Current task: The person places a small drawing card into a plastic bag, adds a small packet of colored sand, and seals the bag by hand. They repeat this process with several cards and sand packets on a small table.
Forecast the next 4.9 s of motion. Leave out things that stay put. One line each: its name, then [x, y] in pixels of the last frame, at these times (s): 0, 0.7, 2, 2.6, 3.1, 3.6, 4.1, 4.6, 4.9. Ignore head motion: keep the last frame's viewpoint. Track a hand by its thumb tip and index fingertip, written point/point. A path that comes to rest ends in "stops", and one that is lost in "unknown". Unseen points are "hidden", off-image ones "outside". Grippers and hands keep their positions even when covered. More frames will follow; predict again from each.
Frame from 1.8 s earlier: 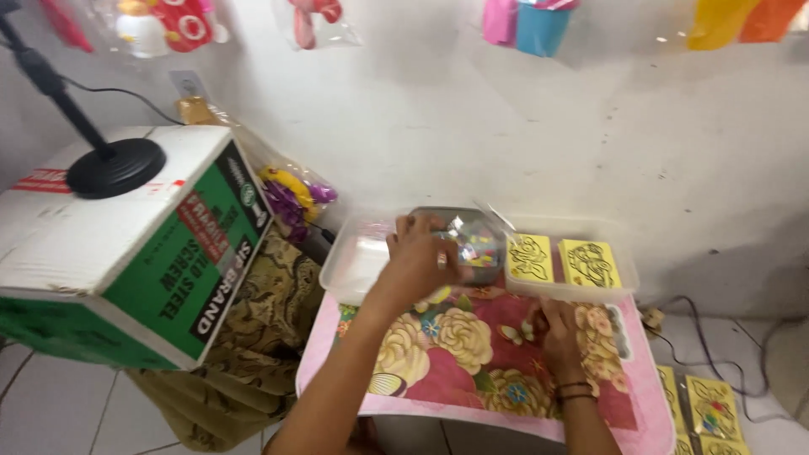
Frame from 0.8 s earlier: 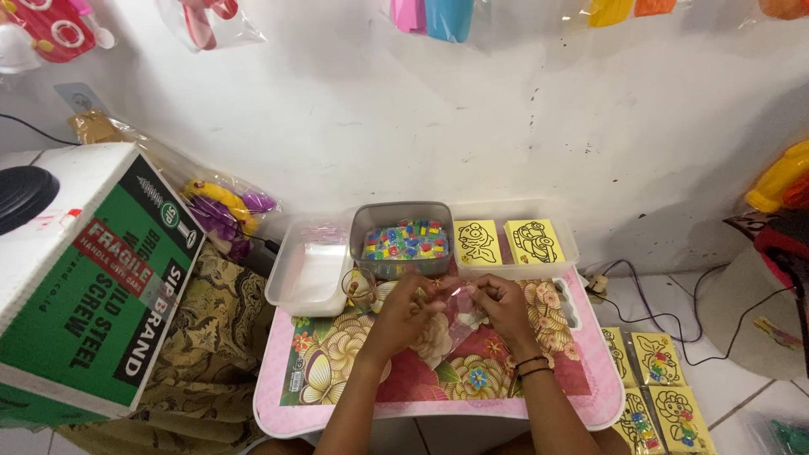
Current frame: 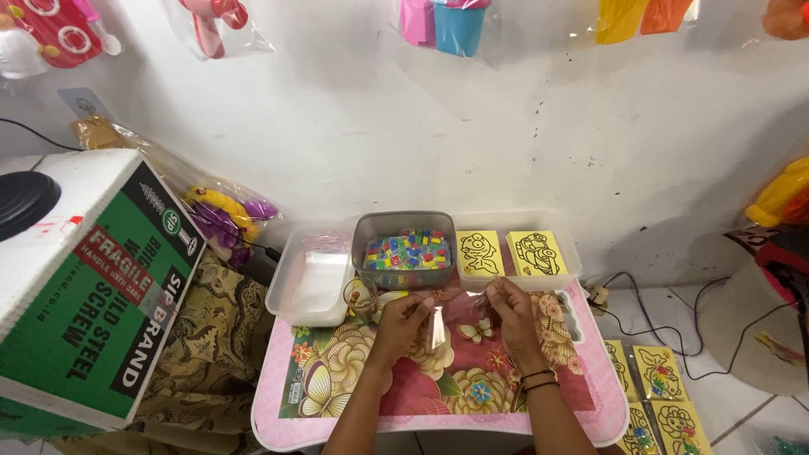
left hand: [430, 304]/[436, 312] [422, 307]/[421, 324] [426, 306]/[423, 331] [420, 301]/[425, 319] [425, 303]/[422, 331] [422, 302]/[429, 311] stops
right hand: [492, 286]/[488, 295] [491, 289]/[489, 302] [487, 306]/[468, 283] [484, 300]/[468, 303] [495, 286]/[466, 305] [487, 294]/[464, 291] [479, 306]/[467, 304] [477, 304]/[465, 303] [483, 301]/[474, 313]

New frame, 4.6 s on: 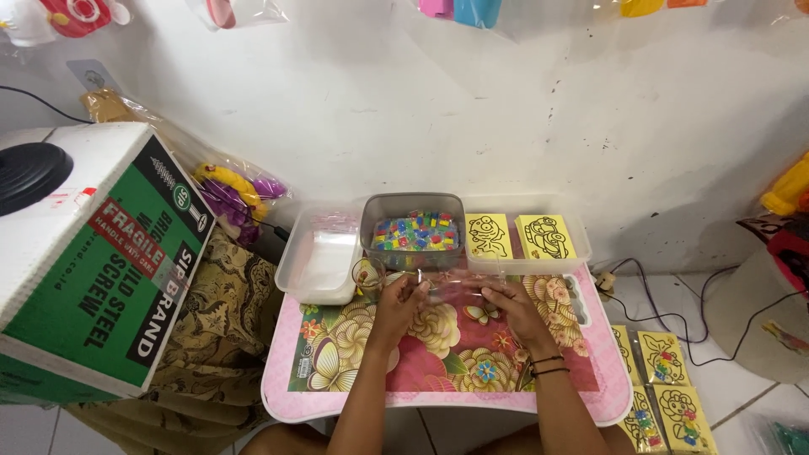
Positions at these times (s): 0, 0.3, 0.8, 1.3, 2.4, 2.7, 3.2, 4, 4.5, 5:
yellow fish drawing card: [488, 236] [488, 236] [488, 236] [488, 236] [488, 224] [539, 235] [533, 298] [503, 291] [494, 297] [480, 297]
left hand: [427, 284]/[431, 287] [428, 284]/[430, 290] [424, 283]/[425, 290] [422, 283]/[430, 291] [428, 289]/[430, 294] [430, 291]/[429, 300] [427, 293]/[428, 300] [422, 286]/[427, 294] [423, 289]/[427, 299] [421, 288]/[427, 305]
right hand: [483, 287]/[470, 287] [489, 284]/[479, 296] [510, 269]/[497, 270] [520, 228]/[519, 228] [499, 224]/[501, 220] [551, 240]/[555, 230] [552, 294]/[562, 279] [521, 281]/[528, 265] [496, 293]/[516, 268] [490, 294]/[503, 272]

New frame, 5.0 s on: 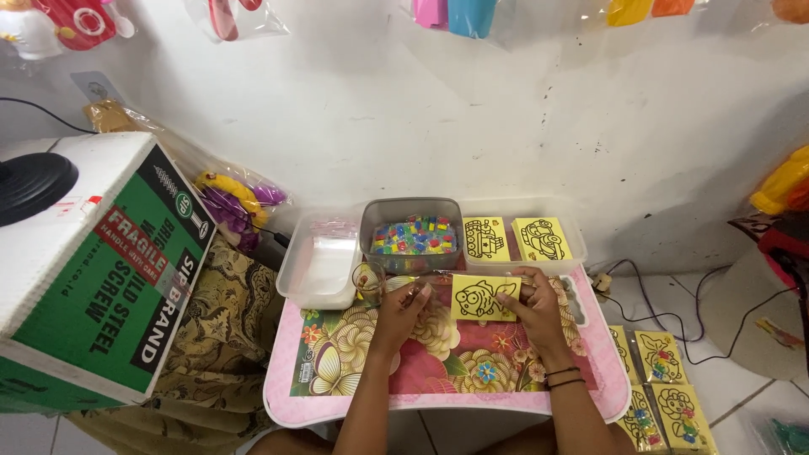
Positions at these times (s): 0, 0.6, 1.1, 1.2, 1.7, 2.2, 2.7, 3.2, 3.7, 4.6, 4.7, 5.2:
yellow fish drawing card: [485, 298] [470, 299] [455, 297] [452, 296] [444, 300] stops
small packet of colored sand: hidden hidden hidden hidden hidden hidden hidden hidden [428, 235] [449, 225] [470, 228] [522, 294]
left hand: [427, 290]/[434, 307] [427, 290]/[436, 302] [434, 295]/[429, 314] [435, 295]/[428, 314] [428, 300]/[434, 298] [425, 294]/[430, 288] [423, 291]/[429, 293] [423, 290]/[432, 284] [428, 291]/[431, 292] stops
right hand: [495, 295]/[508, 273] [498, 293]/[507, 269] [496, 298]/[505, 263] [495, 301]/[501, 265] [492, 305]/[493, 265] [499, 297]/[503, 262] [533, 286]/[540, 270] [445, 244]/[433, 235] [450, 246]/[434, 248] [467, 232]/[452, 227] [488, 238]/[473, 230] [530, 303]/[530, 290]

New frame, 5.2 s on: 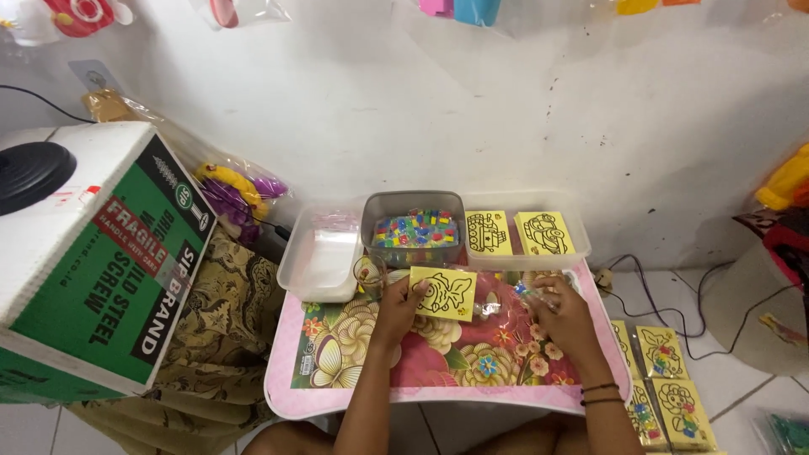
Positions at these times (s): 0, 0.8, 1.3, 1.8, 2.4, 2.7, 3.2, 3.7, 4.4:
clear plastic bag: [460, 296] [458, 298] [456, 299] [454, 306] [454, 315] [456, 313] stops
yellow fish drawing card: [442, 293] [441, 297] [443, 299] [442, 309] [443, 315] [445, 313] stops
small packet of colored sand: [522, 289] [480, 291] [454, 294] [442, 295] [443, 303] [442, 301] stops
left hand: [423, 284]/[431, 288] [425, 286]/[430, 296] [425, 288]/[430, 294] [434, 303]/[436, 302] [438, 307]/[437, 309] [435, 304]/[438, 303] [437, 306]/[442, 307] [438, 304]/[442, 310] [436, 295]/[430, 321]
right hand: [530, 299]/[531, 286] [489, 296]/[493, 282] [463, 291]/[471, 275] [447, 294]/[454, 291] [456, 309]/[459, 304] stops

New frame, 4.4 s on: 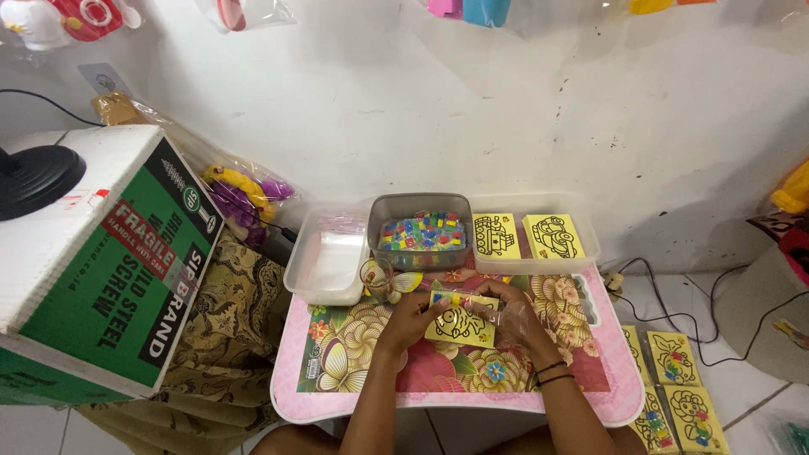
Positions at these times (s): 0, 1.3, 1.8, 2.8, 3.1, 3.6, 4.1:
clear plastic bag: [473, 320] [472, 320] [460, 293] [457, 302] stops
yellow fish drawing card: [461, 318] [460, 319] [448, 294] [449, 305] stops
small packet of colored sand: [450, 300] [444, 296] [431, 280] hidden hidden hidden hidden
left hand: [446, 298]/[440, 324] [447, 298]/[441, 321] [426, 286]/[435, 291] [426, 302]/[439, 297] [423, 301]/[434, 299] [425, 299]/[434, 294] [426, 300]/[431, 292]
right hand: [467, 309]/[472, 303] [470, 299]/[475, 297] [522, 272]/[507, 286] [410, 293]/[385, 270] [410, 288]/[393, 282] [396, 289]/[391, 286] [394, 290]/[387, 286]

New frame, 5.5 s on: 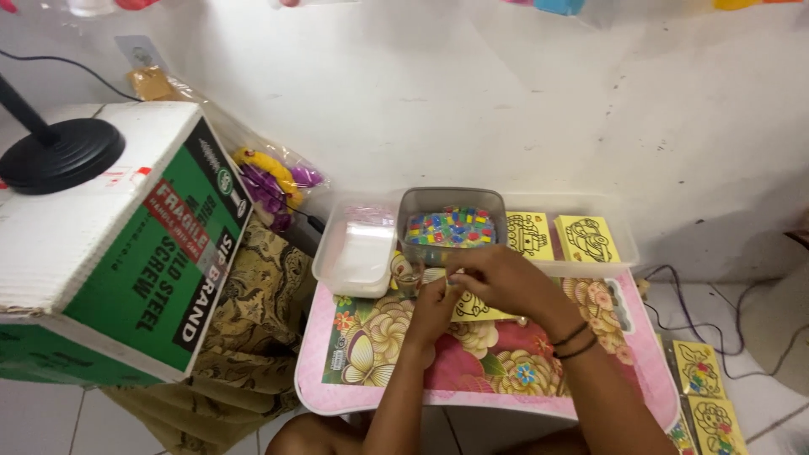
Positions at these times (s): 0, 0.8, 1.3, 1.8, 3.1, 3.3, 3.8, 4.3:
small packet of colored sand: hidden [466, 278] [464, 278] [462, 276] [468, 292] stops
thin wooden stick: [450, 277] [557, 290] [557, 288] [526, 288] hidden hidden hidden hidden
left hand: [459, 280]/[459, 305] [463, 282]/[470, 294] [459, 281]/[469, 293] [458, 278]/[466, 292] [472, 292]/[471, 290] [477, 302]/[473, 292] stops
right hand: [458, 278]/[448, 273] [585, 285]/[577, 282] [580, 286]/[576, 283] [537, 291]/[528, 288] [511, 301]/[511, 293] [508, 304]/[509, 295] stops

